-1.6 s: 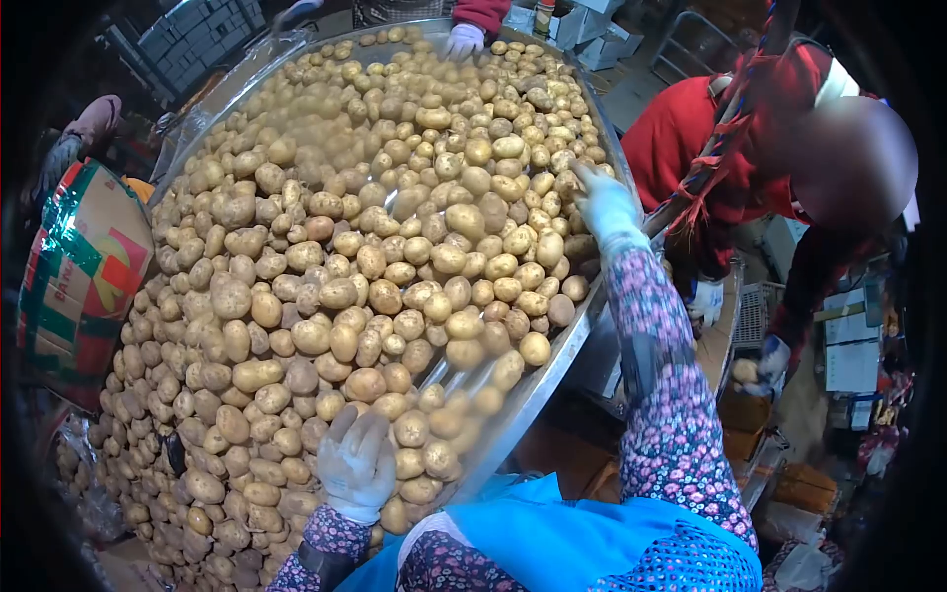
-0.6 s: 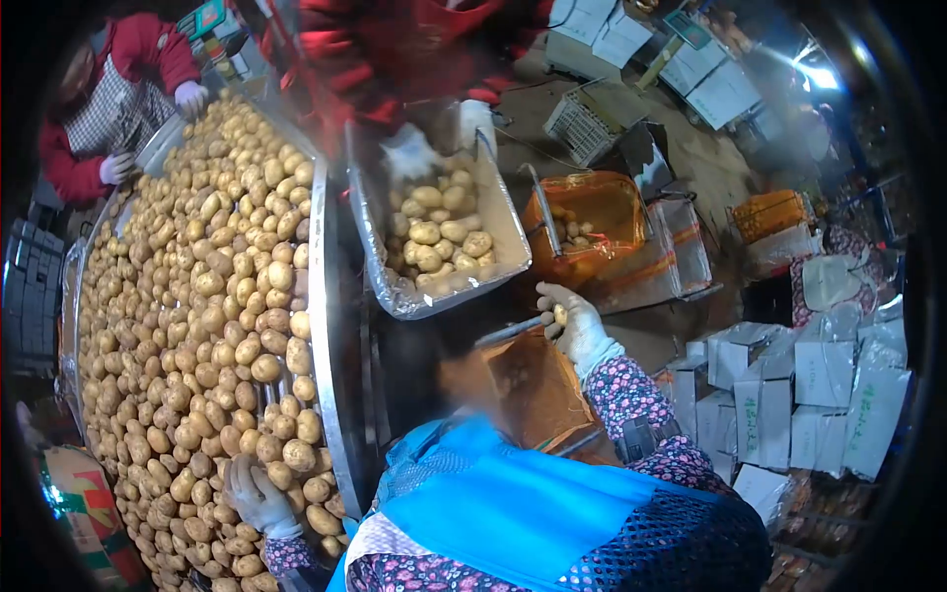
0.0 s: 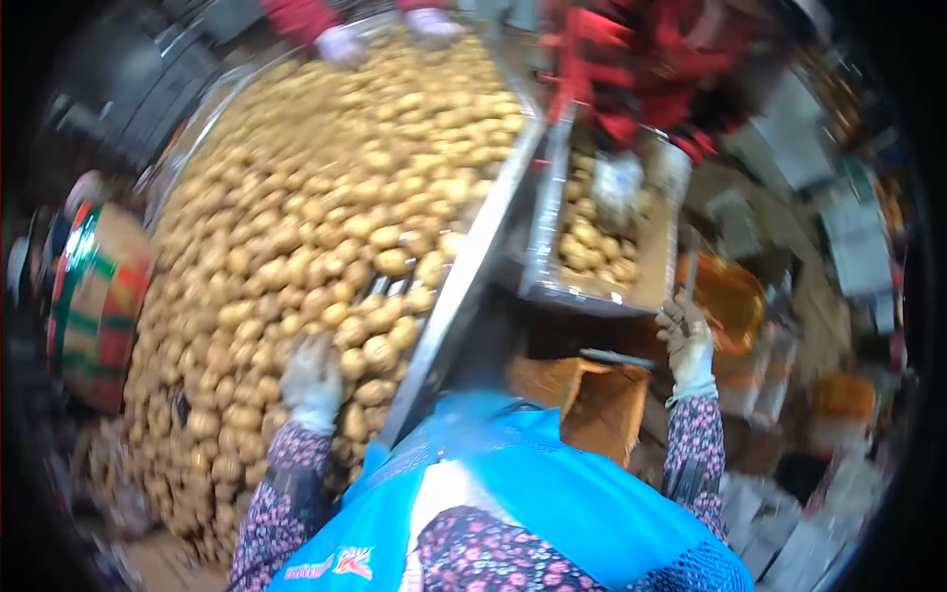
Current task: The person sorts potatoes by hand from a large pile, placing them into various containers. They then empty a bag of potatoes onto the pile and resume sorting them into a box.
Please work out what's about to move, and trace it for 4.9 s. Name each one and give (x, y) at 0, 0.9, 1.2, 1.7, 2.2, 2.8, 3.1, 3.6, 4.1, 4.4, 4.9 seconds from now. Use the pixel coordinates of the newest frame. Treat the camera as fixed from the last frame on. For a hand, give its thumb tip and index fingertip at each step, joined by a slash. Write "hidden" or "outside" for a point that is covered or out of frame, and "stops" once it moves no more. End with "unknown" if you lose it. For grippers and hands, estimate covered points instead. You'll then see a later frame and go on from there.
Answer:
left hand: (331, 353)/(327, 337) (331, 386)/(329, 376) (330, 380)/(328, 364) (330, 382)/(328, 358) (340, 388)/(336, 362) (329, 383)/(291, 336) (349, 298)/(318, 242) (276, 195)/(262, 172) (129, 374)/(89, 371) (64, 328)/(52, 333) (103, 254)/(62, 257)
right hand: (689, 307)/(677, 298) (406, 118)/(382, 99) (372, 172)/(355, 152) (351, 161)/(353, 153) (348, 198)/(356, 190) (361, 376)/(333, 353) (379, 274)/(359, 258) (428, 137)/(433, 105) (424, 208)/(415, 171) (337, 239)/(344, 183) (134, 277)/(117, 227)

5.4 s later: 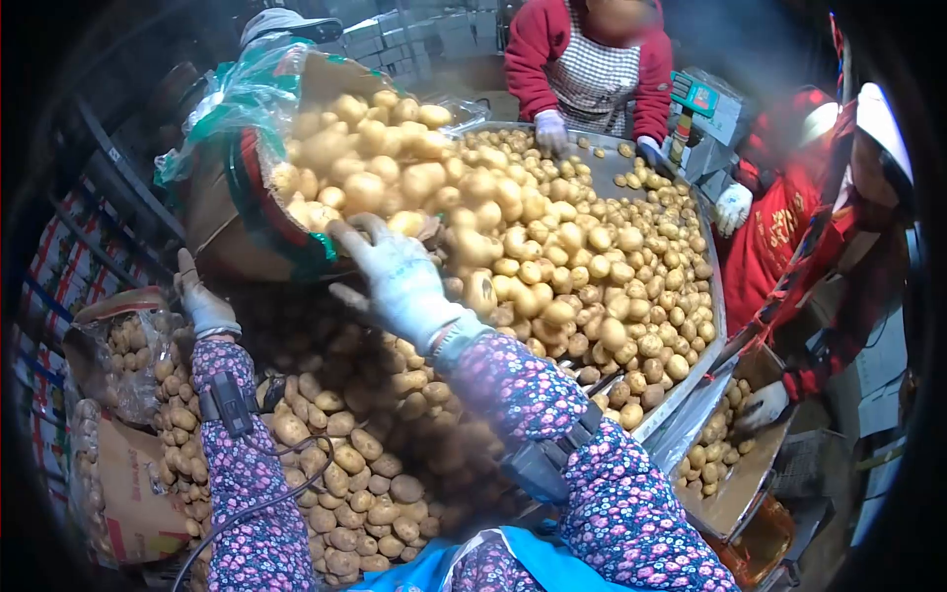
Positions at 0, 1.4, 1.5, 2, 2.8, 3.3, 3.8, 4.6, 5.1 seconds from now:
clear plastic bag with green tape: (259, 104) (259, 104) (259, 104) (259, 104) (259, 104) (259, 104) (295, 330) (176, 268) (271, 285)
left hand: (182, 250)/(185, 247) (190, 336)/(180, 325) (193, 351)/(180, 337) (364, 356)/(289, 320) (345, 292)/(298, 246) (228, 252)/(203, 206) (149, 384)/(122, 368) (209, 281)/(196, 225) (218, 224)/(236, 189)
right hand: (340, 286)/(340, 227) (523, 334)/(526, 300) (528, 337)/(531, 304) (531, 319)/(527, 305) (514, 359)/(536, 332) (481, 313)/(511, 232) (332, 322)/(302, 288) (410, 356)/(375, 321) (530, 321)/(525, 274)

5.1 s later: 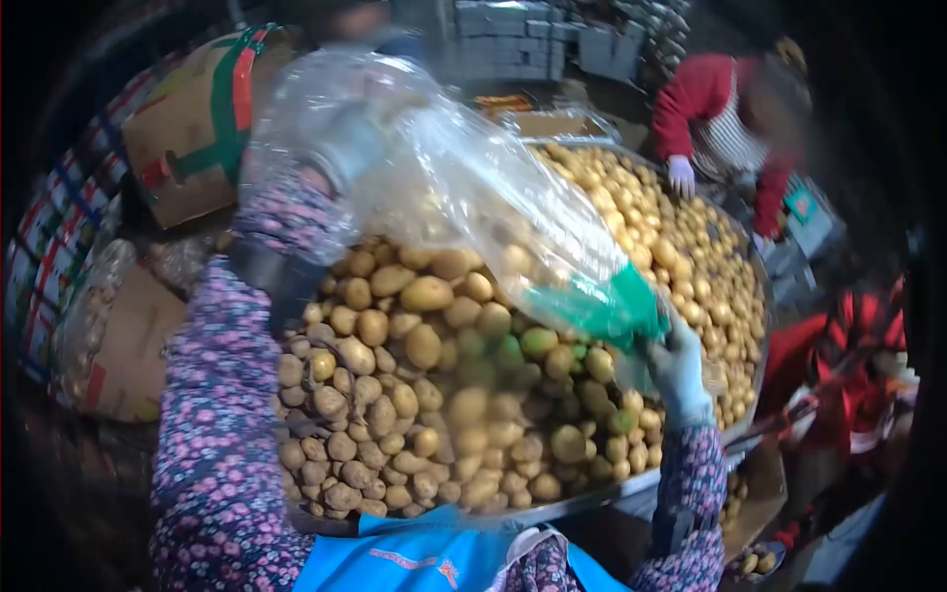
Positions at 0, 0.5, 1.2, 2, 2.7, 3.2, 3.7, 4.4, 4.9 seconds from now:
clear plastic bag with green tape: (451, 200) (510, 219) (537, 244) (481, 303) (327, 328) (247, 481) (199, 556) hidden hidden
left hand: (387, 123)/(420, 100) (422, 148)/(433, 122) (578, 206)/(598, 177) (380, 294)/(396, 270) (302, 454)/(293, 406) (295, 523)/(247, 482) (213, 560)/(207, 549) (257, 522)/(255, 516) (213, 506)/(215, 509)
right hand: (638, 331)/(649, 291) (677, 246)/(683, 259) (699, 267)/(697, 208) (459, 237)/(447, 189) (352, 334)/(345, 317) (246, 501)/(240, 477) (238, 520)/(225, 498) (250, 516)/(243, 499) (236, 521)/(214, 489)

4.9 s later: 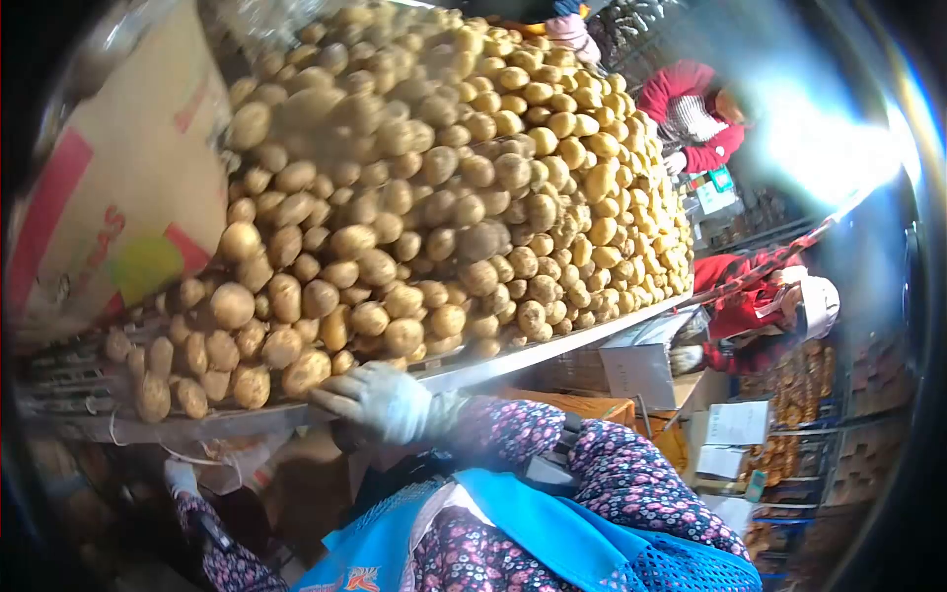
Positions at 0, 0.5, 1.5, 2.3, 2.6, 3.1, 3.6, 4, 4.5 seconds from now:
oval yellow potato: hidden hidden (617, 206) (625, 258) (665, 252) (654, 247) (698, 270) (686, 365) (682, 440)
oval yellow potato: hidden hidden hidden hidden hidden (665, 239) (692, 258) (683, 354) (672, 442)
long yellow potato: hidden hidden hidden hidden hidden hidden (688, 280) (680, 378) hidden
left hand: (181, 450)/(183, 452) (525, 338)/(505, 316) (628, 185)/(619, 179) (635, 218)/(620, 211) (650, 212)/(638, 211) (653, 236)/(645, 231) (648, 291)/(642, 288) (625, 336)/(637, 323) (618, 337)/(637, 321)
right hand: (361, 430)/(316, 390) (600, 314)/(603, 284) (599, 242)/(609, 214) (629, 274)/(629, 241) (663, 262)/(664, 244) (652, 256)/(657, 239) (708, 284)/(689, 260) (693, 376)/(676, 353) (684, 450)/(673, 444)

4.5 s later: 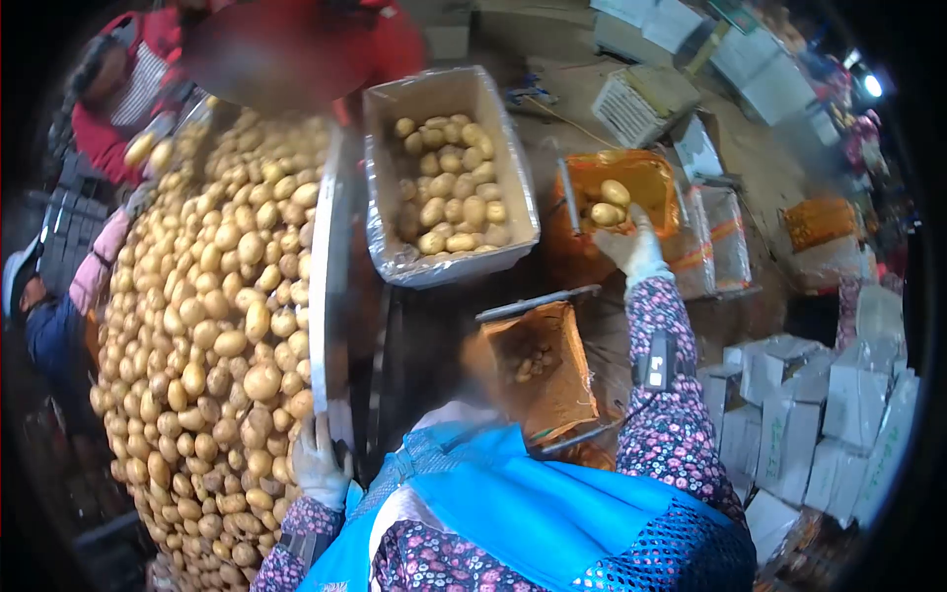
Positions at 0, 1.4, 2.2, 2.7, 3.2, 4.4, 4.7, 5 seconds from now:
large yellow potato: hidden (244, 424) (260, 470) (548, 354) (288, 418) (277, 377) (278, 382) (270, 389)
left hand: (341, 449)/(320, 412) (159, 474)/(143, 461) (196, 499)/(208, 472) (233, 496)/(233, 479) (167, 486)/(149, 474) (162, 478)/(144, 475) (137, 541)/(129, 521) (154, 455)/(145, 443)
right hand: (632, 203)/(613, 207) (211, 410)/(215, 401) (221, 426)/(224, 450) (544, 372)/(548, 331) (259, 400)/(251, 397) (244, 355)/(249, 346) (244, 358)/(252, 350) (236, 373)/(244, 354)

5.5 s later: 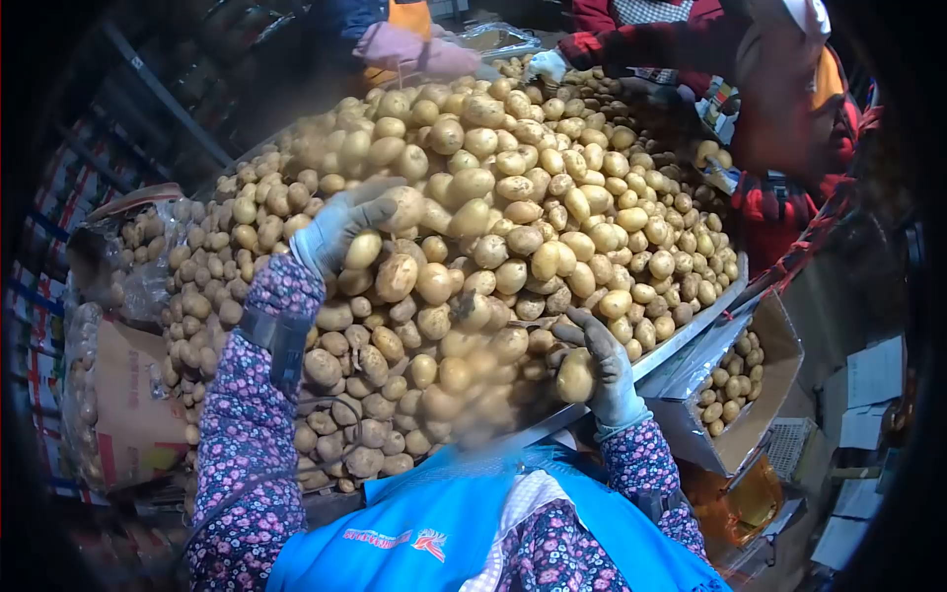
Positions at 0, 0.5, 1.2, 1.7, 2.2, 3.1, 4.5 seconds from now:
large yellow potato: (576, 376) (562, 386) (746, 514) hidden hidden hidden hidden
smooth yellow potato: (363, 249) (465, 340) hidden hidden hidden hidden hidden
round pale potato: (401, 209) (558, 328) (760, 511) hidden hidden hidden hidden
round yellow potato: hidden hidden hidden hidden (611, 259) (661, 317) (606, 324)
left hand: (399, 200)/(411, 190) (481, 288)/(504, 287) (434, 208)/(421, 197) (418, 198)/(407, 184) (486, 282)/(489, 266) (574, 266)/(568, 262) (588, 287)/(579, 279)
right hand: (595, 332)/(566, 321) (588, 332)/(543, 321) (769, 519)/(762, 505) (725, 380)/(716, 368) (617, 269)/(619, 251) (654, 281)/(661, 256) (603, 345)/(612, 310)

